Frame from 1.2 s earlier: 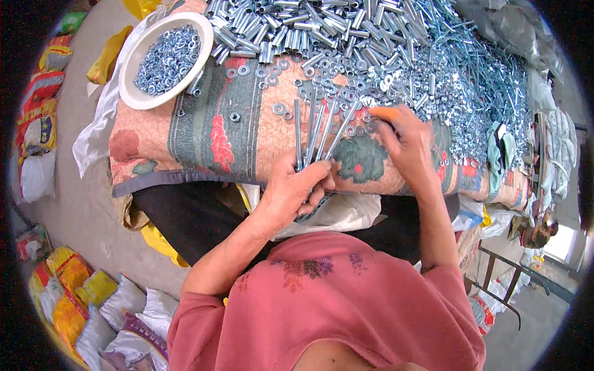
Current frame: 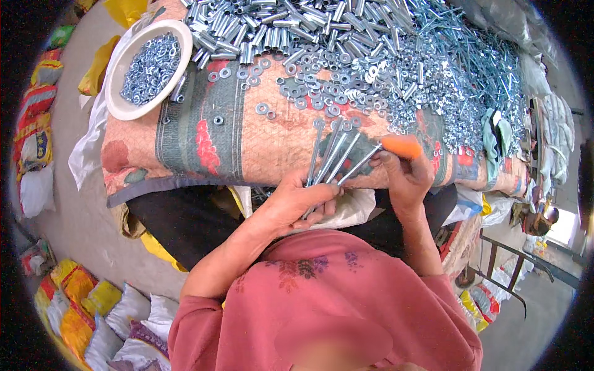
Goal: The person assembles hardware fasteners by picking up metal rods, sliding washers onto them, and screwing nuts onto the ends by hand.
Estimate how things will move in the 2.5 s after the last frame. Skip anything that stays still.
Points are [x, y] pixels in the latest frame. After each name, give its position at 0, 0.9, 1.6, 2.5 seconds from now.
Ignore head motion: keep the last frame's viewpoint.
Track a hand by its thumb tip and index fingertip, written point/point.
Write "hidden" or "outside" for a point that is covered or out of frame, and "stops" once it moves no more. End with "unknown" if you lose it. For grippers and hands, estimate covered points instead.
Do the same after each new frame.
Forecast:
bunch of threaded metal rods: [332, 165] [336, 150] [316, 127] [311, 136]
small metal washer: [380, 147] [344, 171] [325, 150] [324, 161]
left hand: [335, 190]/[338, 188] [339, 181]/[338, 181] [322, 158]/[327, 162] [319, 166]/[318, 168]
right hand: [385, 152]/[385, 142] [413, 116]/[416, 111] [413, 107]/[416, 102] [355, 148]/[350, 130]

